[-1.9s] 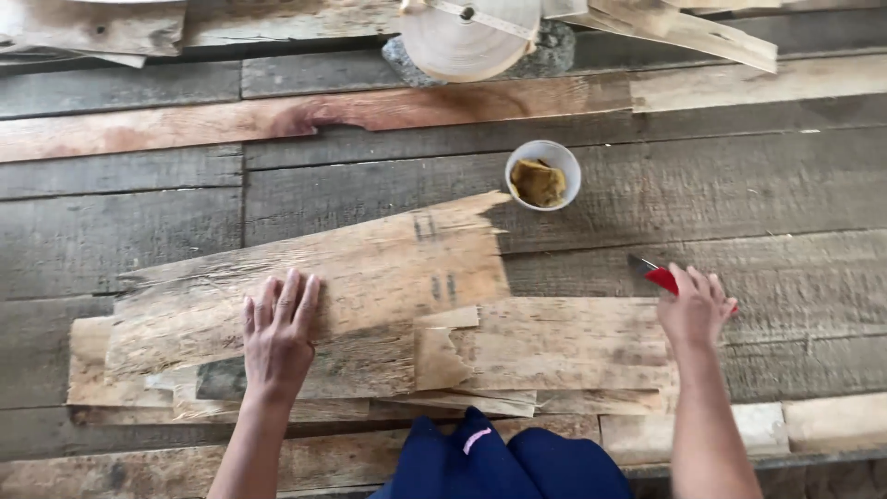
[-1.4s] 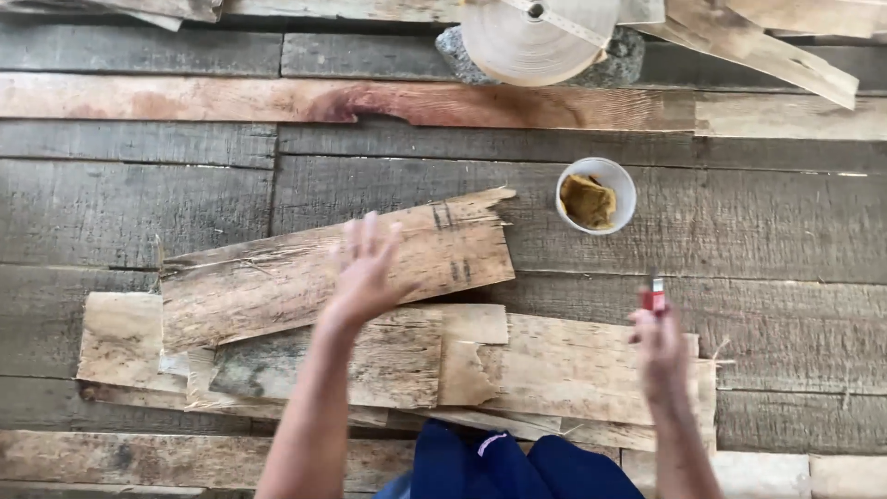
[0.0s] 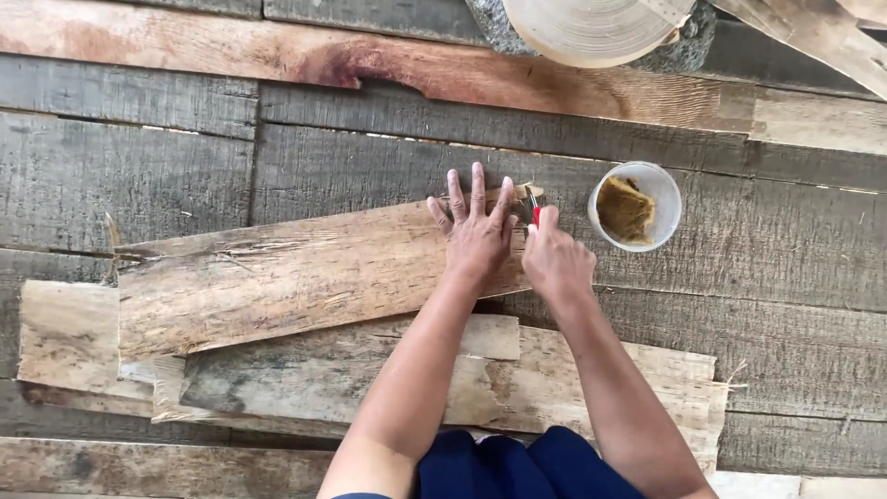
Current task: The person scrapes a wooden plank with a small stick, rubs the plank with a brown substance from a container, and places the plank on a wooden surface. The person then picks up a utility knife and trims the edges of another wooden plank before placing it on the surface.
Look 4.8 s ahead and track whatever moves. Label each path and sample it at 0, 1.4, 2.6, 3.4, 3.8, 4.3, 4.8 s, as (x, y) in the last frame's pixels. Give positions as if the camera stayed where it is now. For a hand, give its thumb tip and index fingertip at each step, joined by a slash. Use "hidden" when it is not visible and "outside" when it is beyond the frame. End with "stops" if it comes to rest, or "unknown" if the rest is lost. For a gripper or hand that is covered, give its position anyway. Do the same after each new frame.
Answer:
wide tan veneer plank: (327, 272) (324, 277) (322, 277) (328, 271) (334, 277) (328, 269) (293, 291)
red utility knife: (536, 218) (567, 289) (533, 258) hidden hidden (582, 338) (581, 323)
left hand: (515, 222)/(510, 185) (426, 327)/(410, 274) (520, 229)/(483, 183) (402, 344)/(382, 287) (289, 337)/(276, 330) (177, 336)/(136, 349) (43, 394)/(21, 392)
right hand: (534, 235)/(539, 228) (556, 298)/(576, 281) (531, 271)/(540, 267) (504, 224)/(522, 207) (512, 208)/(525, 199) (563, 296)/(561, 302) (470, 322)/(466, 281)

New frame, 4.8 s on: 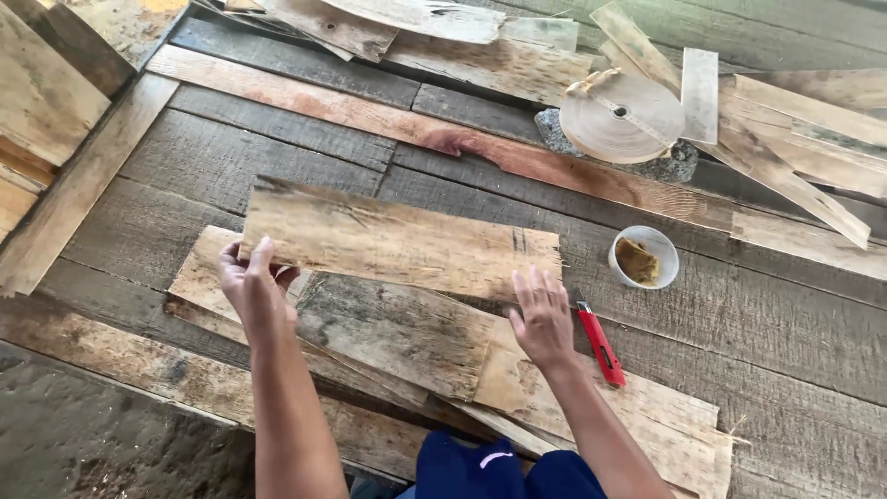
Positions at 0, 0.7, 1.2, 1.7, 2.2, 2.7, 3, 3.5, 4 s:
wide tan veneer plank: (405, 244) (628, 135) (423, 271) (351, 267) (310, 243) (287, 192) (301, 167) (311, 174) (310, 166)
left hand: (267, 243)/(246, 245) (407, 275)/(417, 268) (244, 265)/(258, 260) (227, 275)/(237, 282) (201, 244)/(214, 247) (210, 193)/(225, 199) (206, 161)/(223, 162) (201, 149)/(206, 160) (216, 115)/(213, 98)
right hand: (513, 311)/(517, 274) (523, 288)/(518, 285) (497, 277)/(496, 264) (434, 297)/(431, 288) (442, 275)/(447, 263) (421, 238)/(440, 234) (418, 187)/(440, 195) (414, 195)/(428, 196) (408, 185)/(430, 189)

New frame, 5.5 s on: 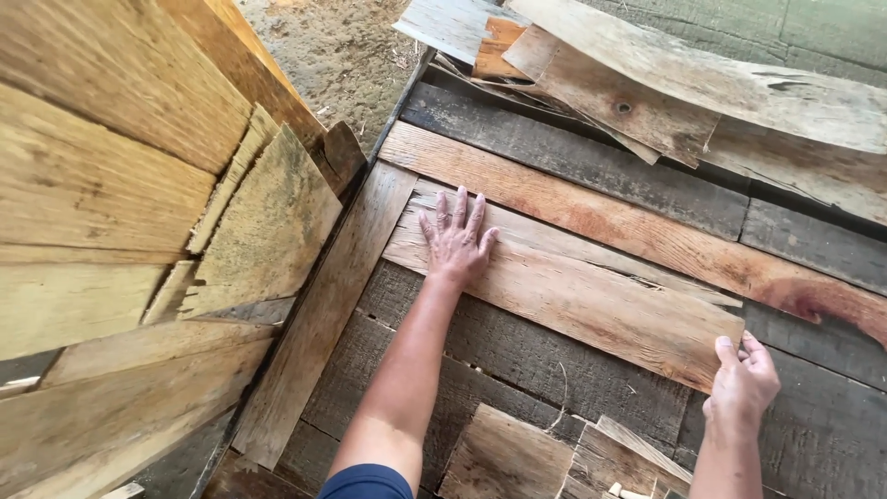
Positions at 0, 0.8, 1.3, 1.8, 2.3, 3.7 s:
wide tan veneer plank: (561, 281) (554, 270) (561, 275) (563, 267) (565, 269) (648, 347)
left hand: (495, 225)/(479, 191) (496, 227)/(481, 195) (498, 224)/(482, 191) (509, 233)/(488, 191) (507, 230)/(486, 190) outside
right hand: (720, 338)/(746, 336) (715, 332)/(736, 326) (720, 337)/(737, 327) (631, 299)/(655, 268) (637, 314)/(656, 283) outside

